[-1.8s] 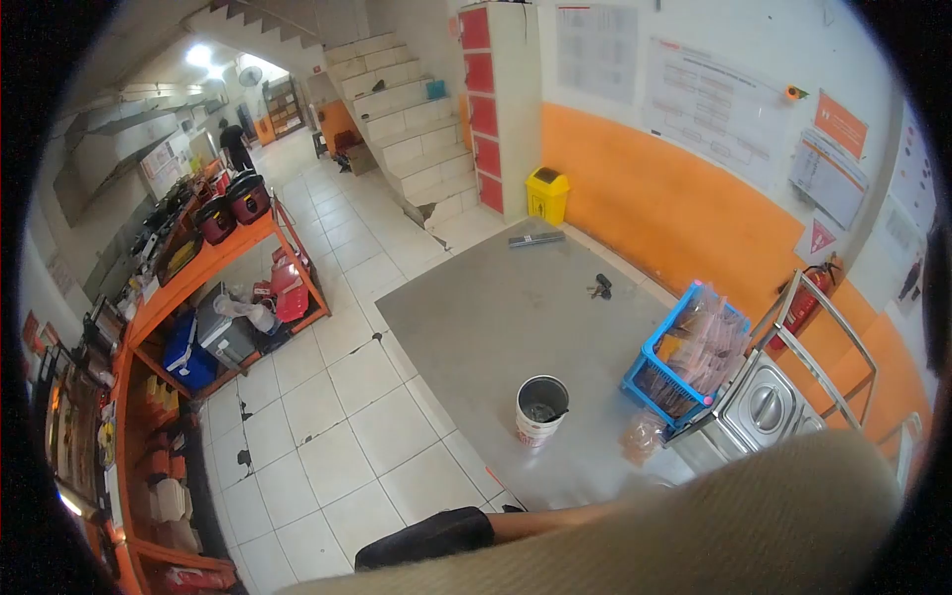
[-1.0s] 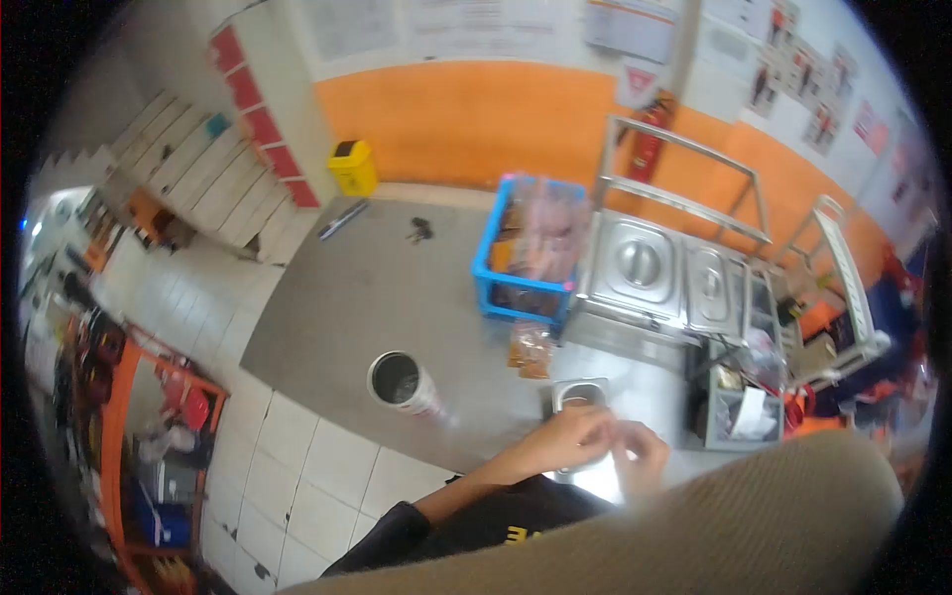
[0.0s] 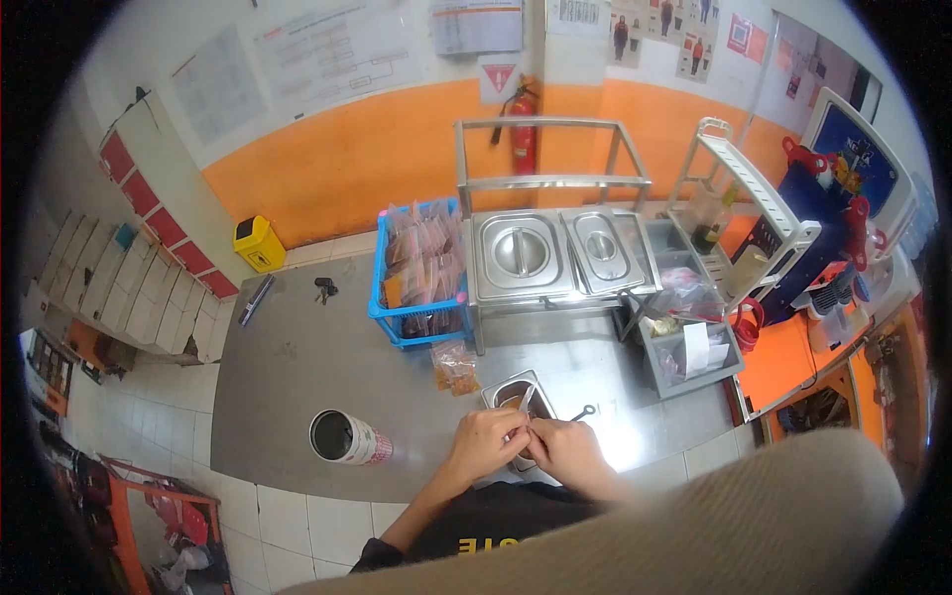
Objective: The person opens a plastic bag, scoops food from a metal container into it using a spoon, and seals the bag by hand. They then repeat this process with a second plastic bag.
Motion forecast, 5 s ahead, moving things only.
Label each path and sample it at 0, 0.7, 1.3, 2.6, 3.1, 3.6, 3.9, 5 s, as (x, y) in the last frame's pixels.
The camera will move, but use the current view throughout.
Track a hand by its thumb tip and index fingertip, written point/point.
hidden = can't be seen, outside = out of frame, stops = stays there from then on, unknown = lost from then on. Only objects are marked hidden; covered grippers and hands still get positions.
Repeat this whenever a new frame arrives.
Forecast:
small clear plastic zip bag: (525, 406) (525, 411) (529, 444) (493, 429) (480, 426) (484, 431) stops
black long-handled spoon: (576, 418) (576, 418) (576, 418) (565, 424) (570, 417) (545, 422) (562, 424) (569, 429)
left hand: (526, 431)/(516, 431) (500, 406)/(490, 382) (530, 467)/(532, 422) (505, 433)/(501, 418) (496, 432)/(486, 414) (500, 436)/(490, 416) stops
right hand: (528, 435)/(537, 436) (553, 413)/(554, 400) (534, 454)/(541, 439) (579, 409)/(571, 415) (591, 401)/(583, 408) (557, 413)/(551, 420) (578, 407)/(571, 414) (590, 411)/(580, 417)

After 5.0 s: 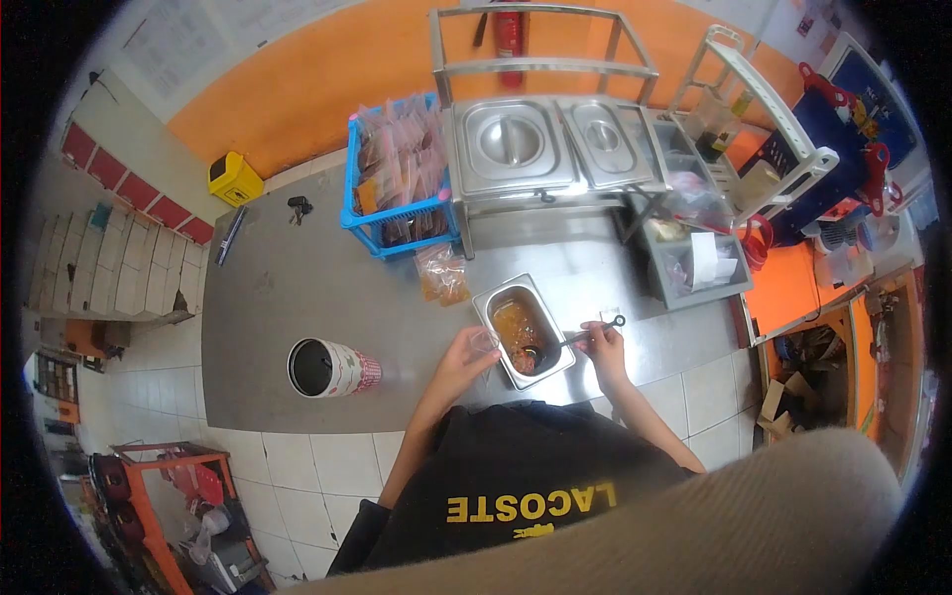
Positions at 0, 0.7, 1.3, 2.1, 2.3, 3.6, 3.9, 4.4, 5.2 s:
small clear plastic zip bag: (480, 347) (480, 345) (479, 347) (485, 333) (497, 332) (518, 326) (518, 327) (513, 330) (517, 338)
black long-handled spoon: (571, 341) (554, 343) (572, 329) (577, 322) (578, 316) (567, 325) (578, 326) (580, 304) (519, 303)
left hand: (499, 353)/(488, 331) (497, 353)/(488, 330) (497, 354)/(486, 330) (498, 351)/(484, 317) (509, 352)/(498, 314) (530, 343)/(522, 305) (531, 343)/(525, 306) (523, 338)/(512, 303) (512, 325)/(531, 286)
right hand: (593, 322)/(582, 328) (559, 334)/(560, 342) (601, 309)/(589, 317) (609, 304)/(597, 309) (616, 296)/(603, 301) (565, 318)/(557, 324) (579, 316)/(572, 325) (632, 283)/(611, 290) (530, 328)/(530, 313)

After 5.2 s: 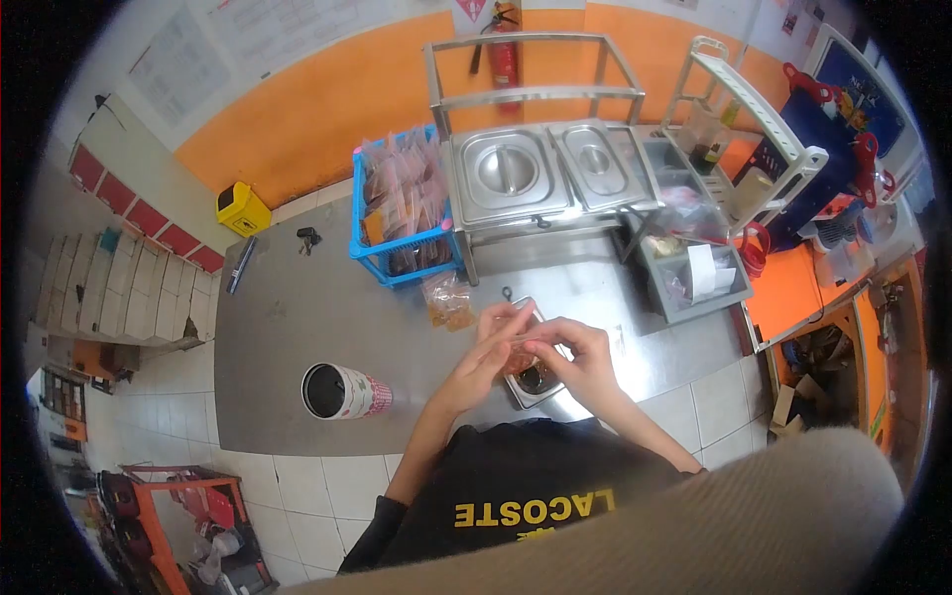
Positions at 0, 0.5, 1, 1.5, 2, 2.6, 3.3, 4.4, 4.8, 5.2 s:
small clear plastic zip bag: (518, 357) (526, 360) (522, 365) (518, 354) (450, 305) stops
small clear plastic zip bag: hidden (614, 335) (614, 335) (614, 335) (611, 339) (520, 338) (528, 336) (516, 333) (514, 334) (523, 334)
left hand: (511, 345)/(529, 307) (504, 356)/(502, 332) (518, 371)/(521, 346) (492, 355)/(482, 323) (422, 313)/(409, 302) (522, 346)/(527, 333) (528, 366)/(525, 354) (513, 358)/(507, 360) (518, 367)/(508, 365) (520, 367)/(512, 364)
right hand: (529, 347)/(529, 333) (550, 358)/(555, 352) (532, 374)/(536, 366) (555, 353)/(558, 346) (611, 348)/(620, 338) (559, 340)/(566, 341) (528, 364)/(536, 356) (548, 350)/(557, 345) (526, 373)/(536, 368) (526, 372)/(537, 370)

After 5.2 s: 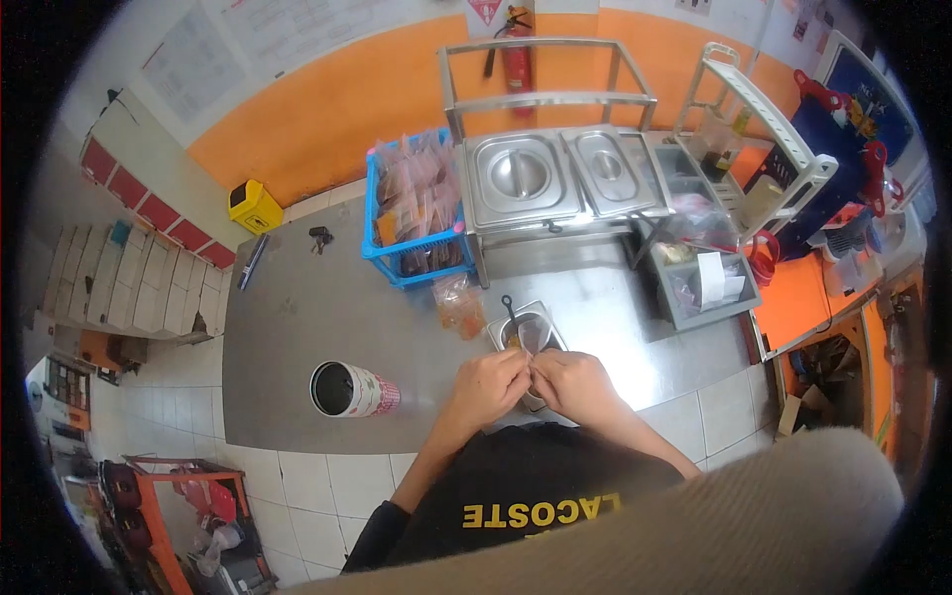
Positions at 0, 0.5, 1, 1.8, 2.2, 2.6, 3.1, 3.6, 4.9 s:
small clear plastic zip bag: (533, 338) (558, 336) (530, 350) (512, 354) (469, 356) (480, 349) (490, 353) (482, 345) (480, 349)
black long-handled spoon: (518, 332) (518, 332) (518, 332) (518, 332) (510, 324) (525, 338) (553, 359) (570, 349) (579, 351)
left hand: (528, 370)/(521, 366) (534, 373)/(523, 371) (509, 345)/(496, 319) (519, 380)/(508, 337) (484, 365)/(469, 336) (486, 349)/(486, 335) (482, 327)/(491, 326) (484, 336)/(487, 329) (493, 356)/(477, 328)
right hand: (535, 375)/(545, 373) (567, 337)/(579, 324) (556, 355)/(557, 338) (528, 357)/(533, 349) (521, 335)/(528, 328) (544, 350)/(541, 346) (565, 355)/(562, 362) (597, 331)/(586, 339) (606, 335)/(595, 340)

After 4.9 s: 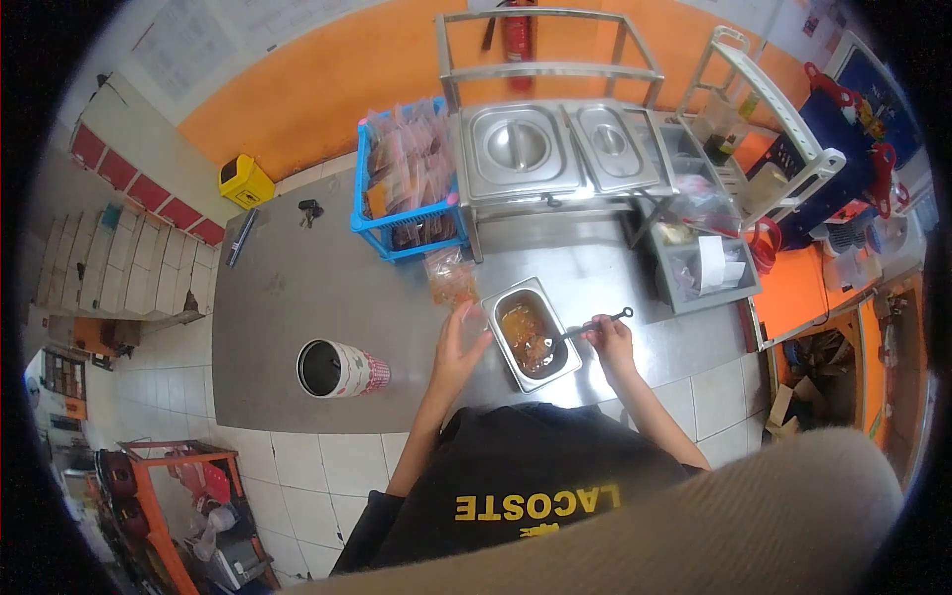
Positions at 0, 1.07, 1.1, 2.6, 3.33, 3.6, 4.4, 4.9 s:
small clear plastic zip bag: (473, 327) (530, 333) (530, 333) (495, 338) (518, 339) (523, 344) (505, 345) (455, 293)
black long-handled spoon: (576, 332) (577, 317) (576, 317) (518, 322) stops
left hand: (487, 335)/(470, 305) (537, 346)/(528, 307) (538, 346)/(530, 307) (466, 302)/(498, 279) (493, 333)/(482, 283) (500, 341)/(497, 293) (466, 339)/(450, 286) (442, 296)/(425, 275)
right hand: (603, 316)/(592, 320) (595, 307)/(581, 310) (592, 307)/(578, 311) (568, 335)/(583, 297) (549, 341)/(552, 332) (546, 349)/(550, 341) (558, 340)/(561, 335) (637, 307)/(644, 296)

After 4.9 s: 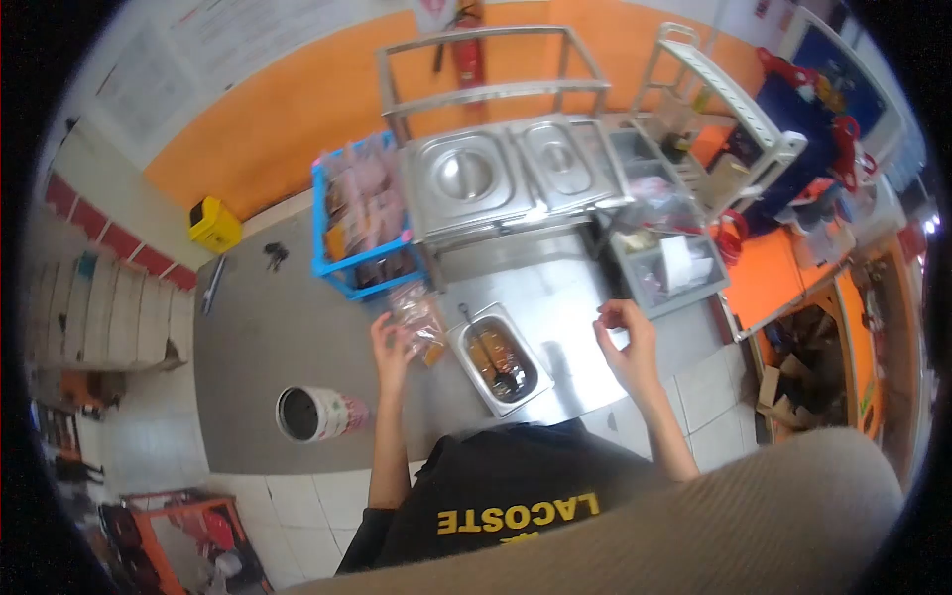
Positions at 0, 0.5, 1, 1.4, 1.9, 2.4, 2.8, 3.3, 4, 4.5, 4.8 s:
bunch of empty clear plastic bags: hidden hidden hidden hidden hidden hidden hidden hidden (681, 261) (690, 237) (576, 310)
white paper slip: (677, 260) (676, 257) (697, 255) (694, 241) (685, 238) (689, 234) (688, 233) (689, 232) (686, 226) (691, 225) (694, 224)
left hand: (407, 331)/(390, 312) (397, 342)/(374, 325) (398, 350)/(378, 334) (403, 346)/(386, 329) (419, 340)/(406, 322) (411, 344)/(400, 325) (405, 349)/(396, 332) (416, 344)/(410, 329) stops
right hand: (598, 325)/(604, 313) (659, 289)/(659, 281) (672, 273)/(674, 271) (676, 264)/(678, 265) (662, 265)/(664, 259) (667, 263)/(670, 255) (662, 272)/(667, 267) (670, 274)/(674, 274) (688, 246)/(691, 245) (712, 227)/(713, 226) (601, 290)/(601, 292)

